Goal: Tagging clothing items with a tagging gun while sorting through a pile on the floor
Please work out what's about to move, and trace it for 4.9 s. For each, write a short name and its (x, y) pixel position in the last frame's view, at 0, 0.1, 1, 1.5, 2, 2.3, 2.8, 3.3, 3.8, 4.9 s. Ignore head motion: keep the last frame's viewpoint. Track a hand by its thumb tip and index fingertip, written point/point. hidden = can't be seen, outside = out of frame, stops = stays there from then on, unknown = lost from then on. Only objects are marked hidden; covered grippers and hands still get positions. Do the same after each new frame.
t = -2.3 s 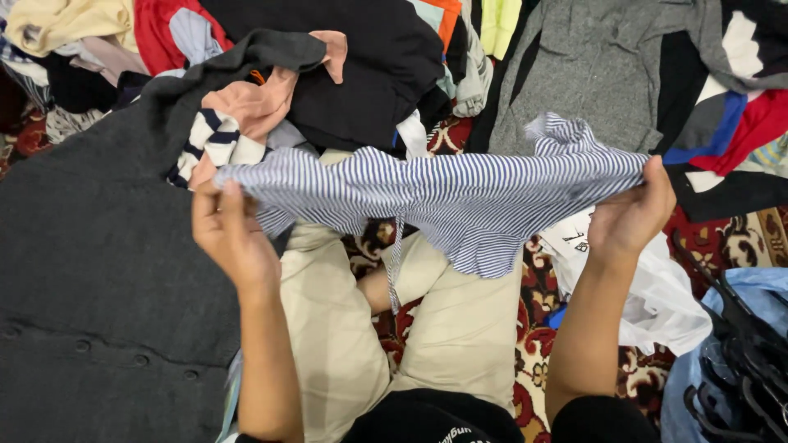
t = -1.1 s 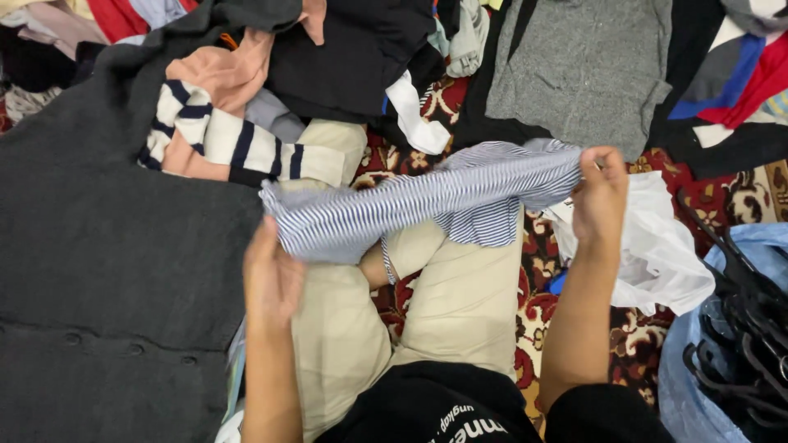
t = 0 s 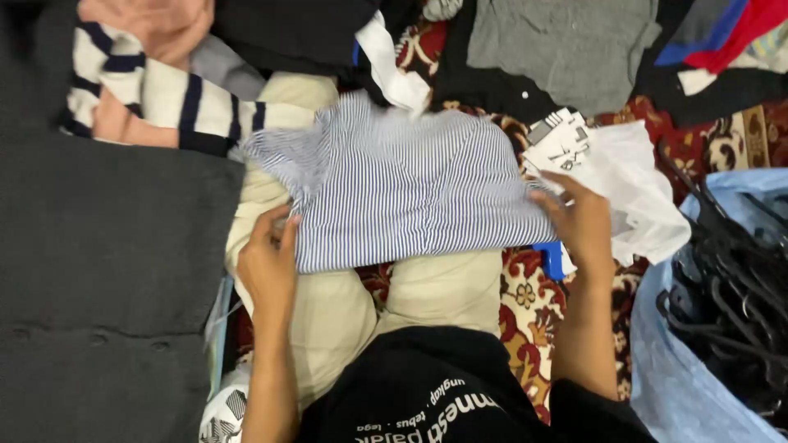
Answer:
blue and white striped blouse: (412, 197) (416, 204) (419, 262) (417, 259) (417, 259) (416, 259) (417, 260) (416, 261) (409, 250) (408, 252)
left hand: (296, 221)/(287, 212) (291, 224)/(277, 213) (396, 188)/(392, 176) (412, 182)/(406, 170) (410, 180)/(409, 177) (409, 179)/(406, 177) (416, 185)/(408, 176) (385, 191)/(386, 181) (354, 176)/(351, 168) (356, 174)/(346, 149)
right hand: (527, 195)/(538, 177) (530, 206)/(533, 187) (449, 173)/(449, 168) (427, 187)/(427, 183) (430, 185)/(429, 183) (430, 188)/(431, 188) (427, 184)/(426, 184) (419, 193)/(421, 193) (420, 170)/(410, 151) (375, 176)/(366, 158)

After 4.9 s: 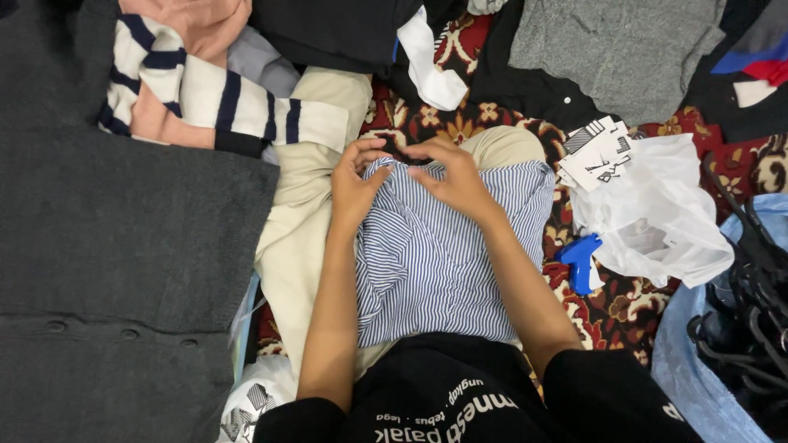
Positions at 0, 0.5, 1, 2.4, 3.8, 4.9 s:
left hand: (390, 169)/(383, 142) (389, 164)/(389, 141) (390, 160)/(392, 145) (392, 164)/(381, 154) (383, 162)/(377, 157) (390, 163)/(381, 152)
right hand: (411, 173)/(404, 155) (406, 158)/(400, 161) (405, 156)/(403, 162) (403, 163)/(407, 159) (401, 172)/(400, 163) (397, 172)/(397, 165)

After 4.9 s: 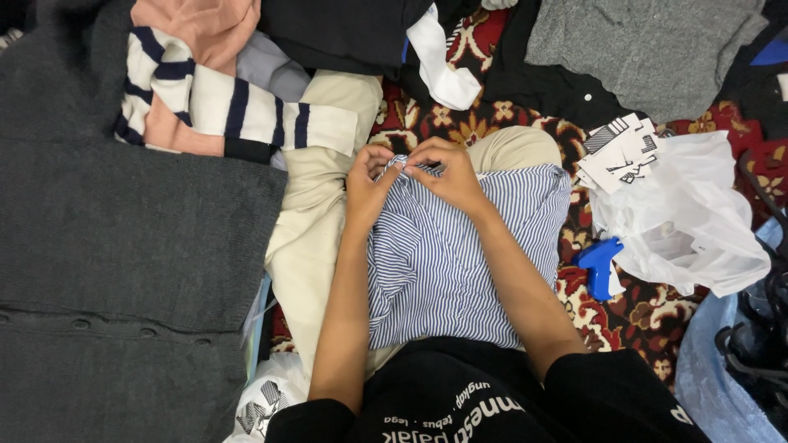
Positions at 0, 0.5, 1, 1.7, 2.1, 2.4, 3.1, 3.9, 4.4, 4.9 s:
blue and white striped blouse: (448, 256) (447, 257) (450, 258) (464, 257) (454, 256) (456, 257) (459, 247) (481, 254) (474, 249) (471, 252)
black and white paper tag: hidden hidden hidden hidden hidden hidden hidden hidden (608, 175) (563, 152)
left hand: (399, 162)/(390, 151) (408, 170)/(388, 153) (407, 165)/(396, 154) (395, 168)/(395, 156) (394, 158)/(395, 150) (383, 152)/(386, 147) (379, 152)/(381, 147) (453, 213)/(454, 180) (443, 205)/(440, 176) (431, 182)/(430, 170)
right hand: (406, 171)/(406, 164) (411, 165)/(408, 160) (412, 162)/(412, 159) (725, 42)/outside (453, 168)/(445, 153) (438, 181)/(439, 168) (554, 190)/(587, 145) (579, 168)/(589, 157) (591, 187)/(596, 179) (565, 161)/(588, 157)

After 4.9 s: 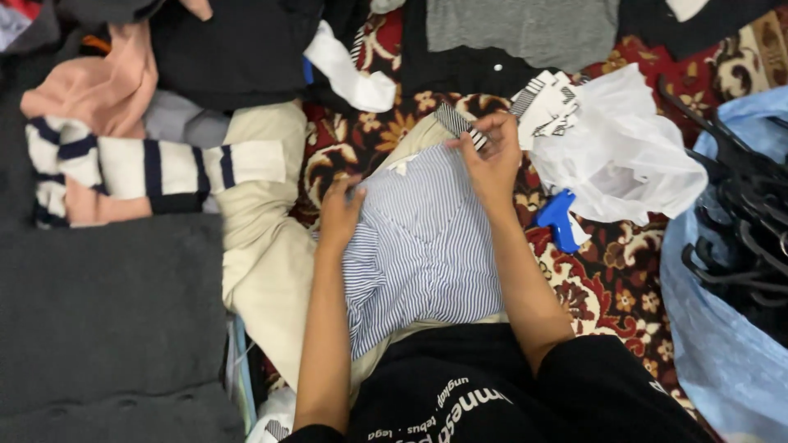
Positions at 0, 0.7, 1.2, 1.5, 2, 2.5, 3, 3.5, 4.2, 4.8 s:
blue and white striped blouse: (421, 244) (417, 249) (417, 246) (410, 248) (407, 249) (405, 250) (409, 248) stops
black and white paper tag: (461, 127) (428, 149) (426, 156) (380, 168) (348, 200) (348, 199) (350, 190) (353, 165) (349, 200) (349, 200)
left hand: (362, 190)/(359, 179) (383, 176)/(385, 165) (373, 184)/(361, 186) (341, 180)/(333, 179) (330, 187)/(335, 182) (336, 188)/(338, 179) (334, 187)/(328, 169) (327, 182)/(326, 167) (329, 185)/(326, 169) (346, 189)/(343, 179)
right hand: (466, 134)/(482, 124) (423, 154)/(427, 144) (424, 153)/(431, 128) (377, 158)/(385, 132) (350, 184)/(348, 175) (351, 181)/(349, 174) (351, 181)/(346, 160) (371, 152)/(382, 148) (351, 185)/(351, 175) (351, 184)/(347, 174)

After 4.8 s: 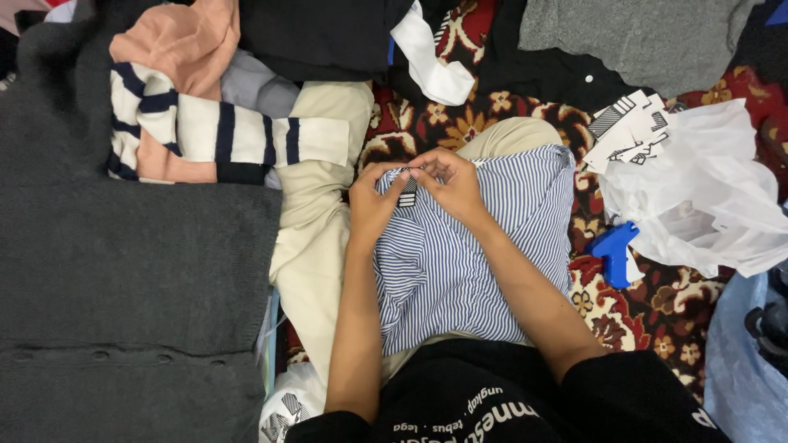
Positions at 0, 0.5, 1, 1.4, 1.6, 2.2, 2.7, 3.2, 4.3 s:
blue tagging gun: (614, 252) (614, 252) (614, 252) (614, 252) (614, 252) (614, 252) (614, 252) (614, 252) (562, 236)
left hand: (407, 177)/(406, 166) (403, 175)/(403, 167) (393, 177)/(391, 170) (393, 169)/(390, 163) (391, 171)/(387, 164) (389, 171)/(386, 164) (388, 172)/(385, 162) (390, 175)/(387, 167) (395, 174)/(391, 165)
right hand: (412, 172)/(411, 161) (416, 170)/(413, 164) (423, 179)/(427, 191) (481, 275)/(471, 274) (474, 285)/(470, 260) (430, 318)/(449, 222) (483, 199)/(495, 147) (536, 150)/(560, 106) (546, 262)/(584, 241)

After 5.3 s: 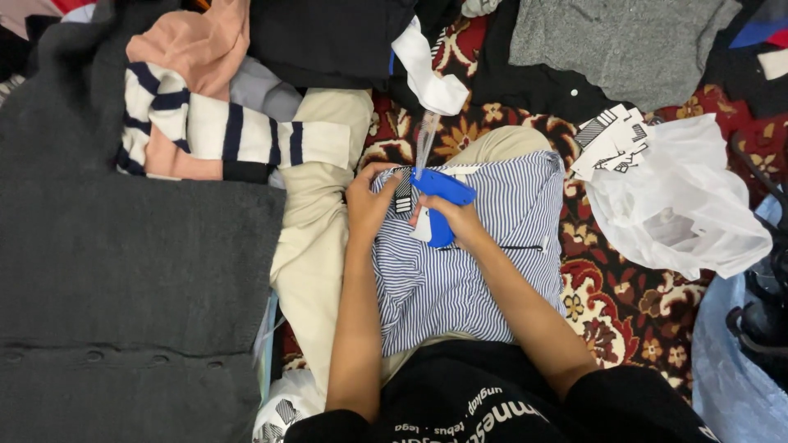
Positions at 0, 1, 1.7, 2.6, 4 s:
blue tagging gun: (440, 203) (442, 208) (445, 209) (447, 209) (450, 217)
left hand: (398, 175)/(398, 167) (397, 186)/(397, 179) (404, 186)/(404, 180) (413, 188)/(413, 176) (412, 199)/(415, 190)
right hand: (417, 197)/(420, 202) (419, 209)/(415, 203) (422, 210)/(420, 210) (426, 207)/(426, 211) (428, 215)/(434, 232)

